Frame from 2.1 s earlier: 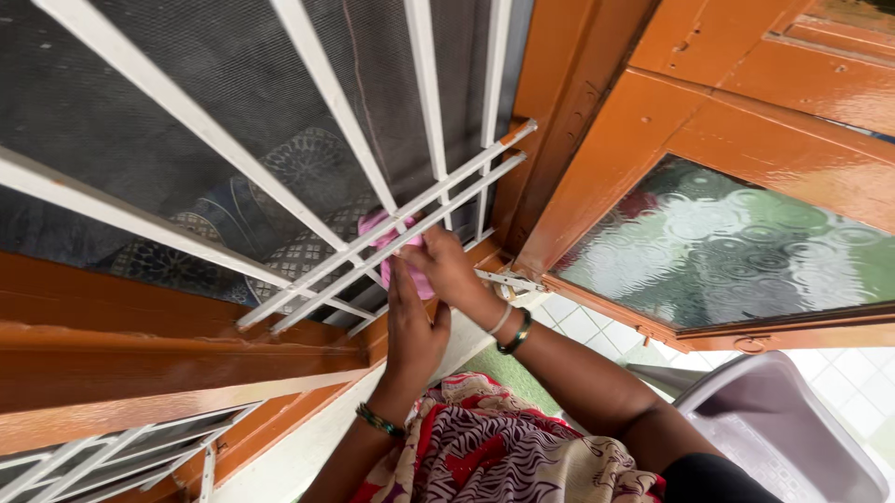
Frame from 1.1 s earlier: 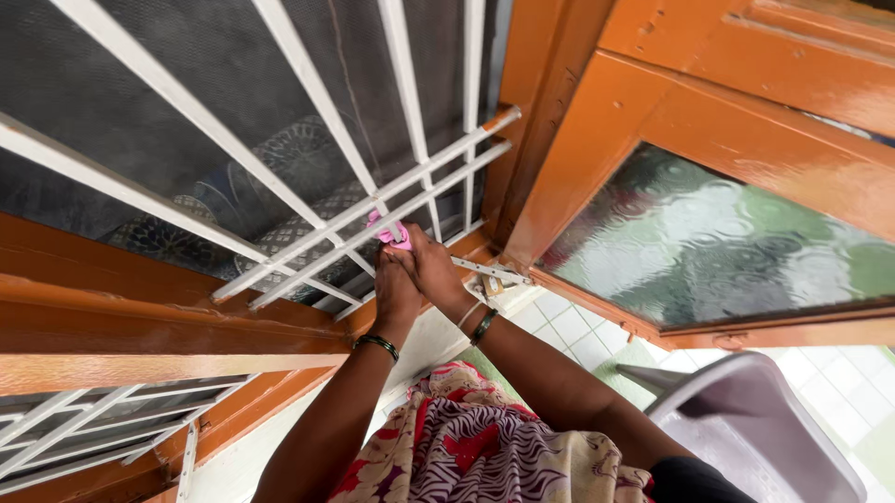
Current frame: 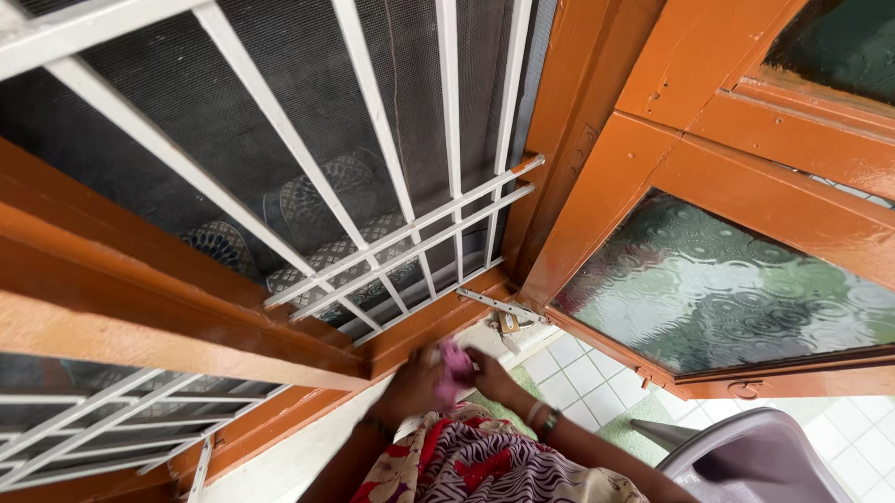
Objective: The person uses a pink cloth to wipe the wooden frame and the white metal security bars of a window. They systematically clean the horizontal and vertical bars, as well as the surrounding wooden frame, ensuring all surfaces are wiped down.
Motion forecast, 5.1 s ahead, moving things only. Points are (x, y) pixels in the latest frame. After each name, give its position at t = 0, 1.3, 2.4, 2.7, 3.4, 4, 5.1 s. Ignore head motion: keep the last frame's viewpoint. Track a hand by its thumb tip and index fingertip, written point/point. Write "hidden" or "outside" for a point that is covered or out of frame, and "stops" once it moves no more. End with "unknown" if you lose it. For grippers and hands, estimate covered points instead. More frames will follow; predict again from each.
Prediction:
pink cloth: (452, 372) (444, 253) (417, 260) (417, 272) (463, 277) (437, 238) (459, 288)
left hand: (442, 391)/(444, 368) (433, 309)/(427, 272) (441, 325)/(412, 269) (435, 326)/(415, 275) (474, 347)/(448, 285) (450, 311)/(430, 239) (442, 336)/(448, 299)
right hand: (457, 380)/(458, 353) (434, 264)/(434, 258) (426, 270)/(434, 259) (429, 290)/(434, 280) (493, 290)/(485, 277) (435, 247)/(449, 234) (477, 293)/(477, 283)

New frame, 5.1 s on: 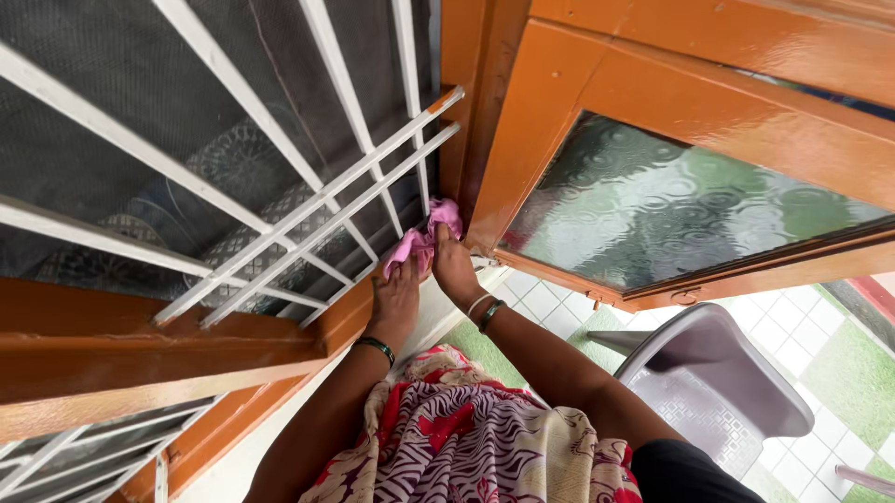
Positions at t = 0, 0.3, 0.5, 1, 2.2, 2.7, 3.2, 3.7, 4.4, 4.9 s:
pink cloth: (421, 240) (412, 248) (412, 237) (403, 263) outside (320, 92) (332, 164) outside (242, 162) (273, 248)
left hand: (410, 293)/(411, 254) (411, 306)/(397, 266) (407, 287)/(398, 266) (391, 313)/(387, 287) (420, 173)/outside (400, 196)/(306, 104) (441, 279)/(320, 186) (378, 149)/outside (354, 247)/(264, 176) (416, 337)/(323, 267)
right hand: (441, 244)/(440, 233) (427, 276)/(426, 250) (403, 264)/(412, 232) (416, 282)/(411, 264) (225, 46)/outside (308, 158)/(326, 63) (340, 189)/(337, 151) (212, 155)/(174, 75) (333, 237)/(280, 186) (295, 284)/(272, 229)

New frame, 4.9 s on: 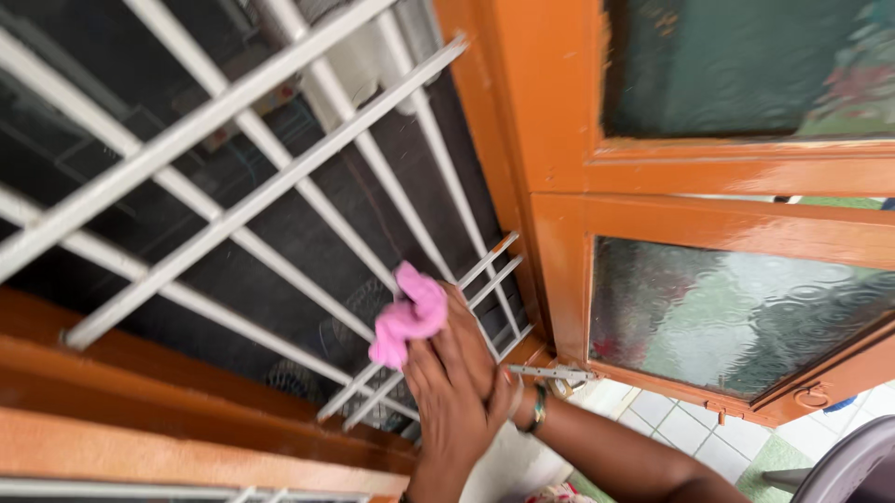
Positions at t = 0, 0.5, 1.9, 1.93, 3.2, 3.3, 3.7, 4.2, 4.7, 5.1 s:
pink cloth: (408, 316) (420, 127) (500, 251) (501, 254) (439, 331) (443, 330) (380, 254) (343, 200) (381, 258) (447, 286)
left hand: (506, 376)/(439, 325) (497, 231)/(403, 151) (555, 340)/(490, 275) (553, 346)/(487, 281) (486, 415)/(410, 345) (478, 424)/(398, 348) (500, 409)/(408, 322) (473, 344)/(352, 262) (492, 344)/(392, 289) (524, 409)/(432, 335)
right hand: (422, 340)/(407, 304) (394, 135)/(414, 89) (495, 275)/(501, 233) (493, 280)/(500, 239) (464, 329)/(460, 300) (468, 333)/(461, 316) (385, 246)/(385, 205) (350, 170)/(338, 141) (396, 260)/(385, 232) (447, 308)/(433, 279)

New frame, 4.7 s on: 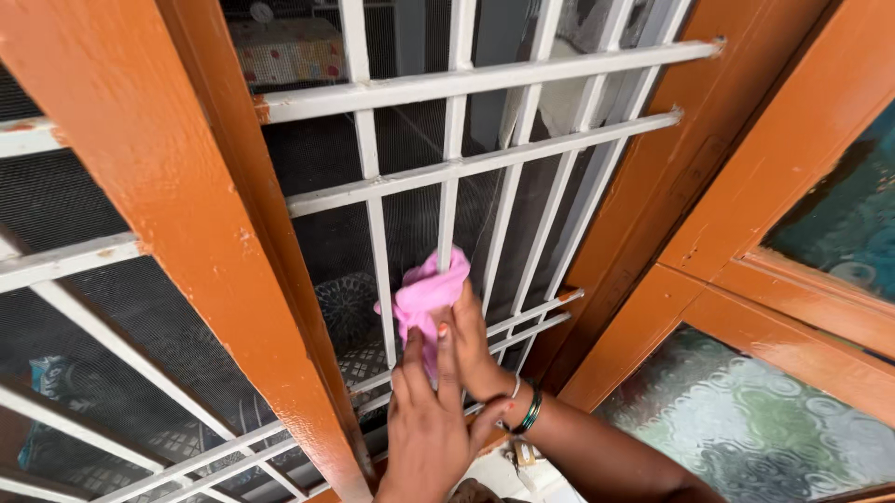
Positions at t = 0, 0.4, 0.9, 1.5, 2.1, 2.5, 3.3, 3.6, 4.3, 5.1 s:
pink cloth: (427, 298) (477, 339) (361, 279) (390, 339) (444, 301) (363, 229) (360, 250) (279, 273) (432, 258) (544, 247)
left hand: (509, 402)/(434, 328) (523, 473)/(455, 380) (498, 474)/(380, 365) (482, 478)/(406, 414) outside/(441, 446) (488, 480)/(420, 407) (451, 377)/(412, 342) (437, 364)/(398, 346) (437, 361)/(410, 337) (436, 357)/(413, 334)
right hand: (439, 302)/(432, 275) (470, 359)/(463, 329) (366, 266)/(362, 230) (382, 346)/(401, 310) (424, 330)/(424, 304) (342, 246)/(328, 203) (350, 276)/(354, 256) (271, 292)/(281, 275) (426, 226)/(443, 227) (564, 198)/(576, 189)

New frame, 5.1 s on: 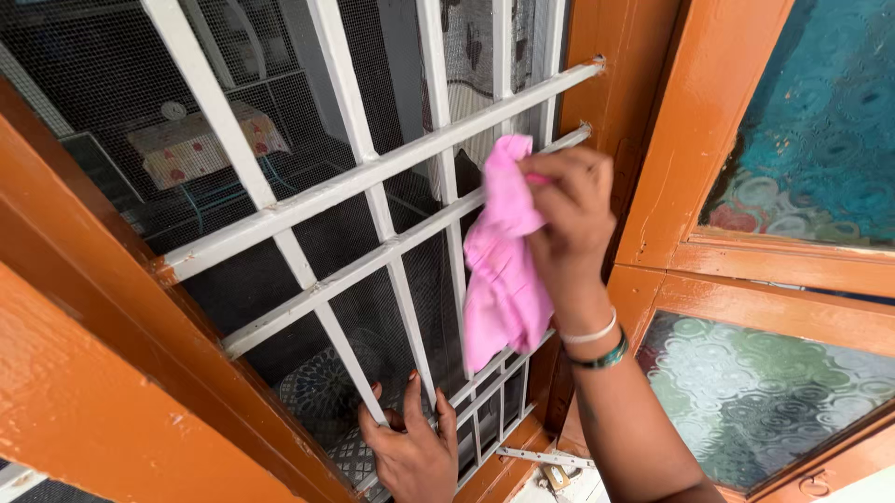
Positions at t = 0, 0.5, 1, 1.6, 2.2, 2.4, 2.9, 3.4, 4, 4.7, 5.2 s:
pink cloth: (505, 251) (511, 244) (524, 225) (541, 198) (539, 144) (448, 148) (391, 197) (290, 311) (288, 381) hidden hidden
left hand: (432, 389)/(403, 374) (426, 385)/(397, 370) (419, 383)/(390, 368) (418, 388)/(392, 372) (412, 399)/(386, 382) (414, 396)/(387, 378) (409, 386)/(385, 360) (398, 388)/(357, 382) (391, 370)/(337, 353) unknown
right hand: (510, 203)/(517, 192) (530, 191)/(522, 176) (544, 186)/(537, 165) (573, 156)/(572, 119) (573, 85)/(562, 55) (479, 169)/(456, 135) (399, 222)/(359, 177) (291, 241)/(222, 203) (214, 266)/(118, 245) unknown

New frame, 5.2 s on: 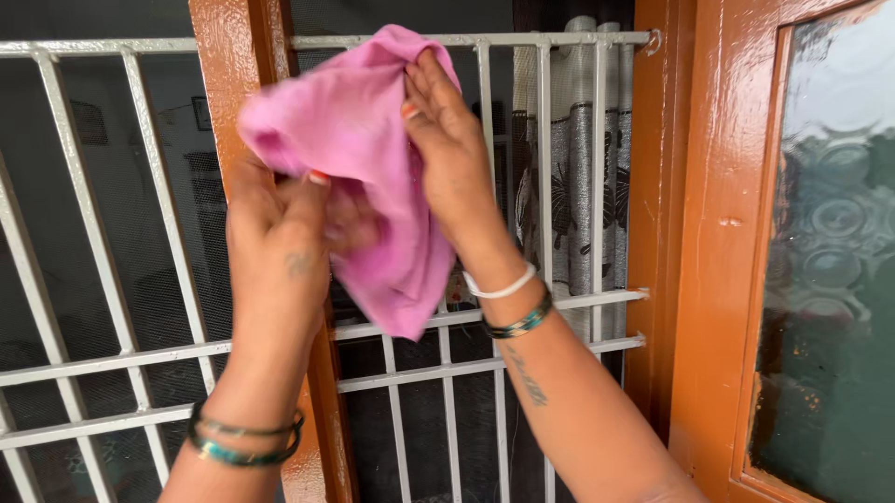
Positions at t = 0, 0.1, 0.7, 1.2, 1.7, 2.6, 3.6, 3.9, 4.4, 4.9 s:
pink cloth: (366, 161) (357, 152) (374, 147) (368, 241) (347, 98) (455, 160) (409, 239) (411, 149) (432, 154) (443, 241)
left hand: (320, 178)/(309, 165) (344, 150)/(301, 97) (361, 155)/(368, 140) (386, 262)/(378, 257) (400, 131)/(362, 91) (475, 216)/(453, 187) (457, 253)/(425, 243) (468, 176)/(427, 134) (484, 195)/(452, 164) (498, 280)/(468, 250)
right hand: (410, 101)/(427, 48) (389, 120)/(403, 59) (382, 142)/(394, 115) (390, 257)/(393, 244) (353, 124)/(371, 102) (468, 215)/(463, 175) (429, 243)/(423, 242) (422, 151)/(429, 144) (483, 188)/(462, 172) (484, 252)/(476, 215)

